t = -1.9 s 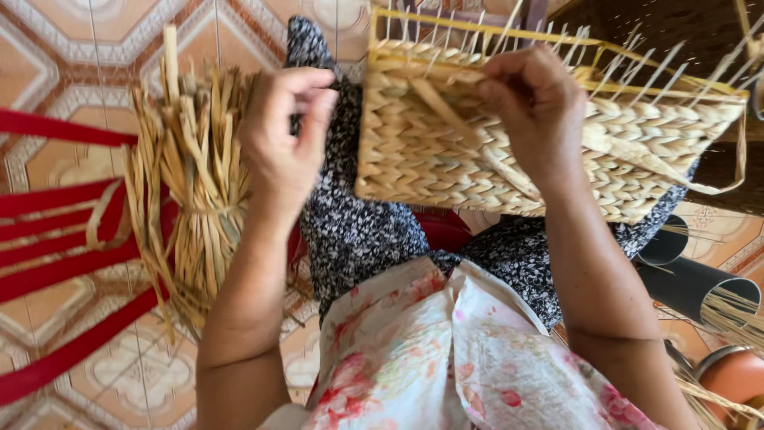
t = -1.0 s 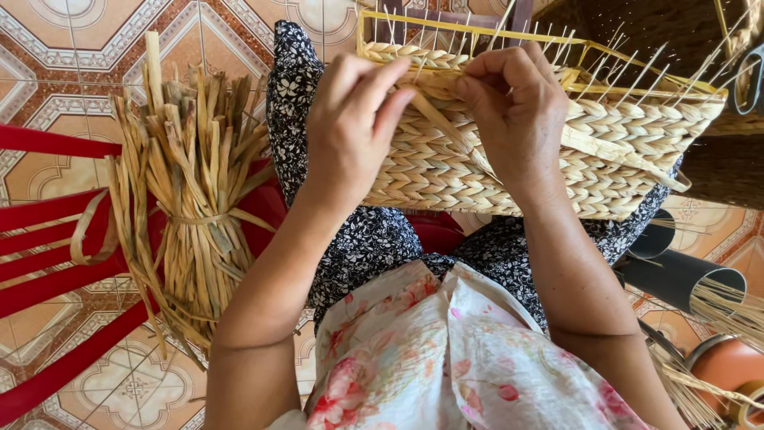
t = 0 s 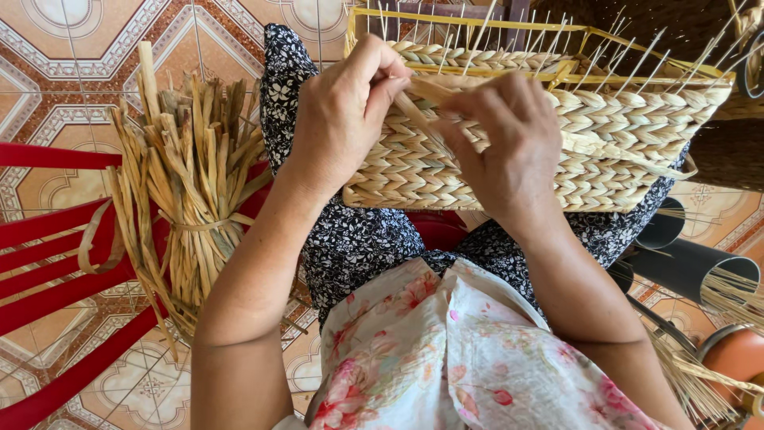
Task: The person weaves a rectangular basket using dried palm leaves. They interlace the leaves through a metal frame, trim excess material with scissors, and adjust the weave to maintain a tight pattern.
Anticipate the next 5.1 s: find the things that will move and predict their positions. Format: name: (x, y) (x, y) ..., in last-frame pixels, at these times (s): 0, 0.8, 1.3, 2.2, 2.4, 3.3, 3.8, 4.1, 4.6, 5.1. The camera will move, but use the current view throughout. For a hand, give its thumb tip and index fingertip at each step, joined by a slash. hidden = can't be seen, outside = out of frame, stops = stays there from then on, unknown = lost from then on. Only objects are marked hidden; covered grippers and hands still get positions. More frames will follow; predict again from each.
left hand: (409, 69)/(394, 71) (422, 67)/(418, 74) (445, 85)/(446, 86) (443, 52)/(440, 53) (451, 101)/(454, 94) (466, 73)/(457, 81) (461, 61)/(459, 55) (465, 71)/(459, 63) (477, 76)/(469, 79) (493, 95)/(503, 89)
right hand: (437, 116)/(457, 106) (468, 47)/(469, 47) (503, 93)/(528, 93) (453, 149)/(473, 102) (479, 102)/(483, 97) (491, 135)/(478, 125) (488, 88)/(505, 95) (486, 128)/(470, 114) (506, 80)/(502, 55) (541, 100)/(569, 98)

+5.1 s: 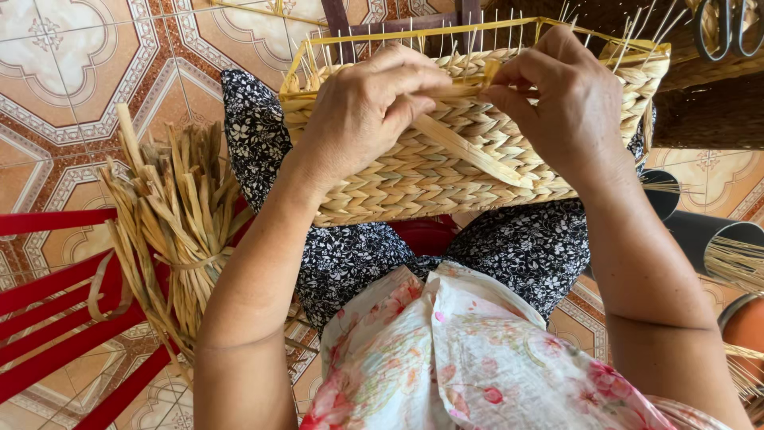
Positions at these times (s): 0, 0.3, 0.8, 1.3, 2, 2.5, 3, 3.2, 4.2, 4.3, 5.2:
rectangular woven basket on metal frame: (468, 131) (468, 131) (468, 129) (463, 129) (461, 129) (461, 127) (457, 125) (455, 126) (467, 113) (463, 115) (449, 130)
left hand: (431, 101)/(438, 93) (378, 65)/(378, 60) (418, 98)/(417, 82) (428, 84)/(419, 87) (441, 78)/(437, 81) (443, 75)/(439, 74) (429, 84)/(423, 84) (442, 75)/(439, 77) (55, 241)/(41, 236) (75, 260)/(66, 257) (135, 256)/(116, 253)
right hand: (486, 96)/(512, 89) (479, 98)/(504, 90) (441, 97)/(437, 97) (472, 81)/(467, 44) (519, 94)/(548, 101) (481, 148)/(479, 141) (457, 69)/(468, 81) (458, 95)/(457, 96) (639, 86)/(617, 78) (626, 90)/(604, 70) (590, 123)/(587, 111)

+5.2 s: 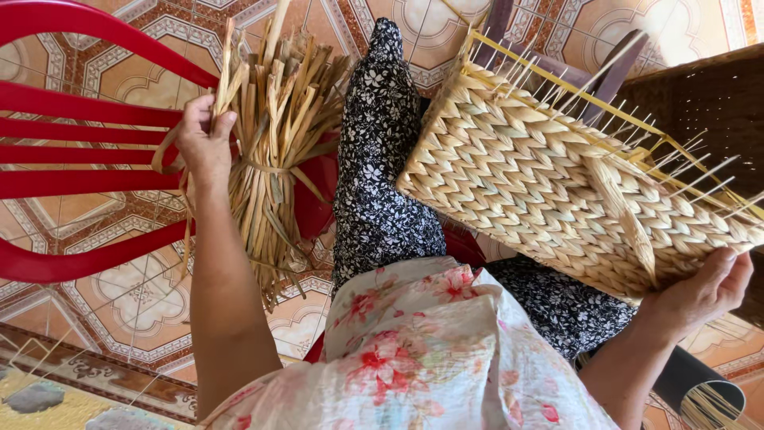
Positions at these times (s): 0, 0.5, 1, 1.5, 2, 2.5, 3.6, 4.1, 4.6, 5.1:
rectangular woven basket on metal frame: (573, 179) (571, 174) (580, 192) (580, 192) (580, 192) (580, 192) (588, 197) (589, 196) (583, 193) (573, 194)
dried palm leaf strip: (222, 96) (210, 81) (340, 211) (416, 244) (443, 254) (521, 240) (734, 286) (725, 281) (716, 284) (746, 197)
dried palm leaf strip: hidden hidden hidden (273, 77) (336, 112) (410, 173) (750, 287) (741, 282) (707, 297) (669, 256)
left hand: (231, 116)/(217, 102) (216, 95)/(222, 81) (460, 192)/(460, 190) (267, 84)/(256, 81) (415, 100)/(427, 92) (568, 186)/(578, 178) (601, 166)/(608, 160) (594, 181)/(596, 177) (605, 147)/(605, 141) (603, 174)/(609, 162)
right hand: (734, 252)/(729, 239) (743, 257)/(734, 264) (508, 209)/(507, 186) (537, 200)/(539, 186) (523, 191)/(527, 172) (583, 195)/(587, 173) (640, 182)/(644, 183) (607, 163)/(620, 161) (610, 206)/(621, 205) outside

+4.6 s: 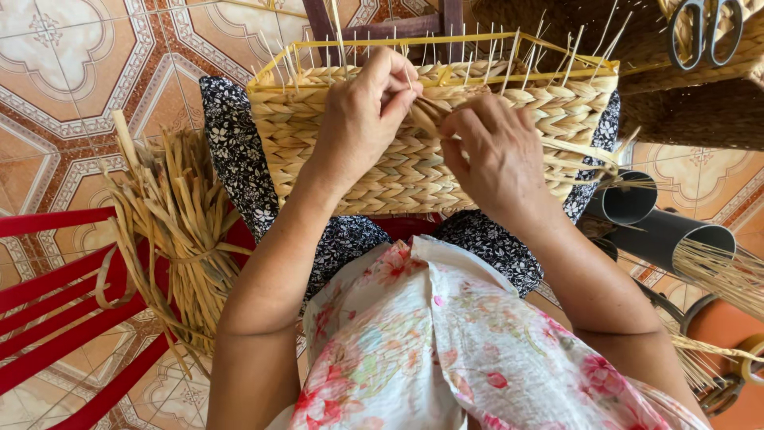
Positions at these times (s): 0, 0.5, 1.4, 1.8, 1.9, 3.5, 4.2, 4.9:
dried palm leaf strip: (567, 149) (552, 54) (556, 170) (571, 176) (564, 172) hidden (466, 140) (461, 71)
dried palm leaf strip: (567, 165) (532, 141) (508, 152) (510, 151) (511, 152) (538, 159) (542, 162) (524, 146)
left hand: (414, 82)/(407, 78) (438, 102)/(433, 90) (427, 123)/(431, 110) (427, 126)/(434, 110) (425, 124)/(432, 108) (428, 123)/(436, 111) (429, 131)/(427, 120) (442, 121)/(437, 90)
right hand: (443, 133)/(450, 127) (653, 32)/(656, 24) (582, 128)/(552, 125) (594, 132)/(565, 127) (592, 131)/(564, 130) unknown

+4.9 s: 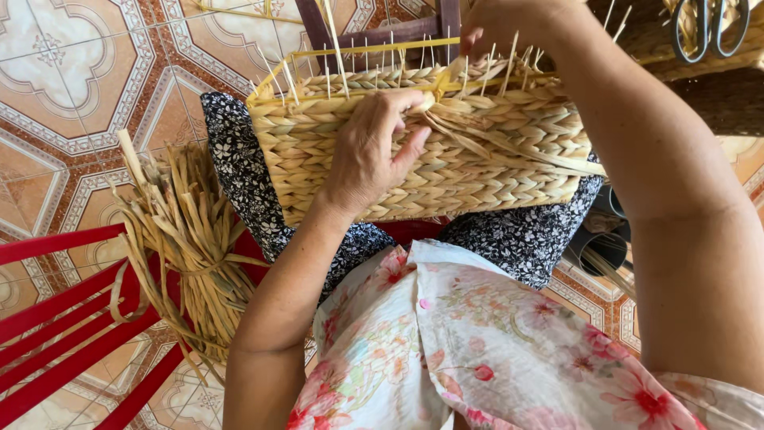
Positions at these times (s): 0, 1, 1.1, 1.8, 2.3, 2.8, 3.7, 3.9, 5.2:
rectangular woven basket on metal frame: (424, 137) (421, 134) (415, 134) (410, 127) (411, 131) (422, 135) (404, 127) stops
dried palm leaf strip: (451, 74) (466, 86) (465, 77) (447, 48) (446, 96) (553, 136) (486, 124) (486, 124) (553, 76)
dried palm leaf strip: (513, 149) (512, 157) (512, 161) (493, 146) (481, 153) (494, 165) (494, 165) (494, 165) (430, 136)
left hand: (432, 128)/(422, 99) (447, 68)/(446, 69) (452, 76)/(453, 80) (405, 58)/(409, 63) (423, 116)/(438, 123) (371, 77)/(377, 53) (379, 75)/(376, 43) (386, 97)/(389, 81) (433, 90)/(428, 88)
right hand: (467, 58)/(458, 54) (486, 67)/(472, 67) (478, 65)/(460, 60) outside/(497, 1) (468, 114)/(475, 81) (662, 175)/(667, 169) (582, 151)/(593, 127) (524, 172)/(527, 156) (464, 145)/(456, 144)

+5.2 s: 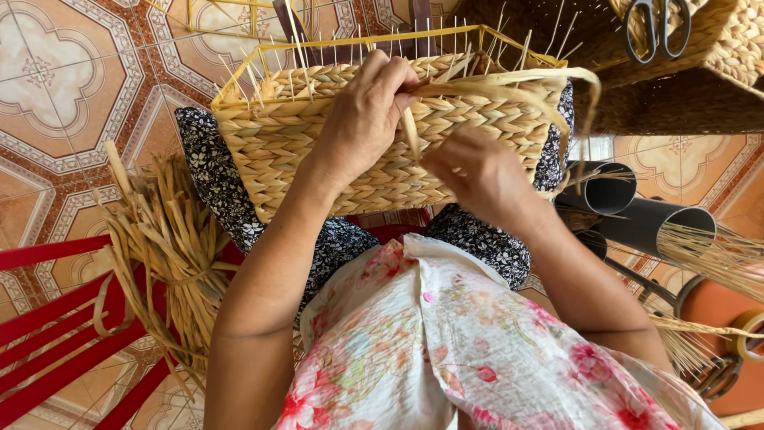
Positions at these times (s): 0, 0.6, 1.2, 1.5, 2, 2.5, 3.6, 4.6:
dried palm leaf strip: (525, 76) (523, 82) (464, 186) (424, 135) (485, 39) (480, 95) (489, 92) (559, 61)
dried palm leaf strip: (412, 134) (418, 129) (463, 101) (501, 111) (449, 104) (484, 165) hidden (462, 145)
left hand: (414, 94)/(410, 92) (423, 91)/(419, 89) (418, 93)/(422, 88) (418, 94)/(421, 93) (419, 84)/(418, 91) (446, 93)/(450, 92) (457, 89)/(454, 91) (439, 84)/(441, 88)
right hand: (446, 146)/(439, 145) (423, 120)/(425, 116) (477, 104)/(497, 103) (445, 155)/(448, 147) (457, 91)/(462, 91) (492, 104)/(513, 89) (517, 87)/(521, 85) (470, 115)/(480, 78)

